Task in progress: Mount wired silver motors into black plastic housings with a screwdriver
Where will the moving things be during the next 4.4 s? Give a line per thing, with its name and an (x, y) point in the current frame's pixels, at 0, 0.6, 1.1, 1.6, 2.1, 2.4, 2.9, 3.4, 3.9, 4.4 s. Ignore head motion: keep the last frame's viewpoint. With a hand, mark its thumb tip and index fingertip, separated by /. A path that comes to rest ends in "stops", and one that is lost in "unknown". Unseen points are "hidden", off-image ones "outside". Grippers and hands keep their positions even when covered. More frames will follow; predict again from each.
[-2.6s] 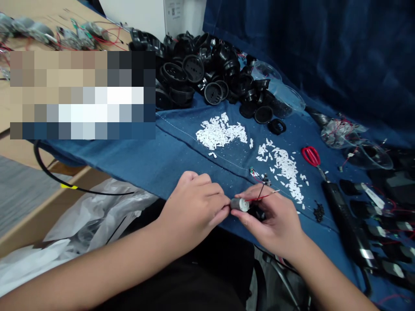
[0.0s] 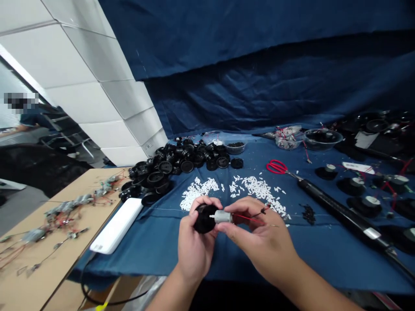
silver motor with wires: (222, 217) (222, 230) hidden hidden hidden hidden hidden hidden (276, 215) (276, 215)
black plastic housing: (204, 219) (213, 231) (202, 243) (243, 279) (245, 280) (247, 291) (218, 235) (287, 228) (285, 212) (285, 212)
black electric screwdriver: (342, 211) (342, 211) (342, 211) (342, 211) (342, 211) (342, 211) (342, 211) (342, 211) (356, 211) outside
left hand: (199, 207)/(211, 206) (201, 213)/(220, 214) (231, 253)/(222, 211) outside/(275, 260) (278, 298)/(265, 245) outside/(270, 252) (247, 252)/(229, 205) (291, 243)/(297, 218) (328, 195)/(341, 195) (327, 187)/(329, 188)
right hand: (221, 226)/(223, 215) (218, 242)/(218, 230) (238, 281)/(231, 254) (246, 279)/(235, 269) (244, 278)/(241, 279) (243, 280)/(243, 286) (257, 265)/(251, 233) (378, 257)/(360, 252) (388, 234)/(355, 222) outside

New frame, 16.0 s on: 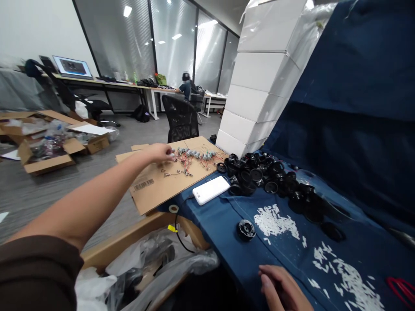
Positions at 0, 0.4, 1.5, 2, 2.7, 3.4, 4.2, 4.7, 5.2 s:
silver motor with wires: (172, 153) (176, 138) outside (311, 310) outside outside hidden hidden hidden
left hand: (176, 154)/(173, 151) (184, 144)/(176, 139) (286, 243)/(283, 246) (303, 307)/(297, 307) (301, 308)/(294, 308) (304, 301)/(312, 303) (302, 303)/outside (296, 299)/(313, 305) (277, 272)/(284, 272)

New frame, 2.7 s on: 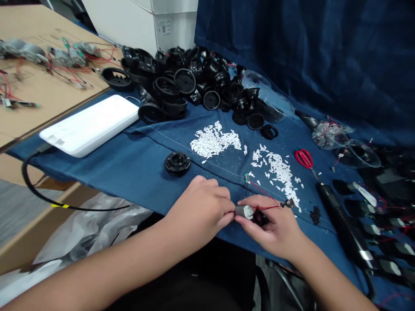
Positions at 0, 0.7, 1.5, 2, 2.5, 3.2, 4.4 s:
silver motor with wires: (244, 212) (245, 212) hidden hidden hidden (233, 197) hidden
black plastic housing: (177, 163) (177, 163) (177, 163) (177, 163) (177, 163) (218, 200) (267, 229)
left hand: (235, 215)/(230, 219) (236, 217)/(244, 213) (234, 225)/(251, 223) (229, 221)/(244, 217) (210, 204)/(218, 199) (226, 216)/(212, 192) (278, 265)/(283, 196)
right hand: (240, 218)/(240, 211) (240, 220)/(241, 217) (230, 210)/(241, 214) (230, 207)/(237, 215) (238, 215)/(241, 216) (238, 204)/(240, 194) (279, 211)/(260, 210)

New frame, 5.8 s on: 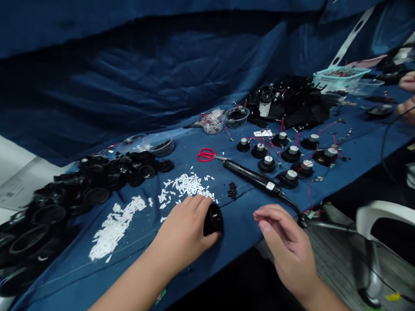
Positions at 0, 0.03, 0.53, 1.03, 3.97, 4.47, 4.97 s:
black electric screwdriver: (253, 176) (253, 176) (262, 180) (307, 199) hidden (259, 201) hidden
black plastic housing: (213, 219) (212, 220) (217, 212) (217, 212) (215, 217) stops
left hand: (216, 235)/(214, 205) (217, 236)/(214, 202) (243, 171)/(249, 169) (251, 177)/(253, 170) (224, 234)/(221, 204) (224, 231)/(220, 203) (222, 180)/(226, 178)
right hand: (263, 223)/(257, 217) (267, 223)/(260, 217) (275, 199)/(262, 191) (301, 191)/(299, 189) unknown

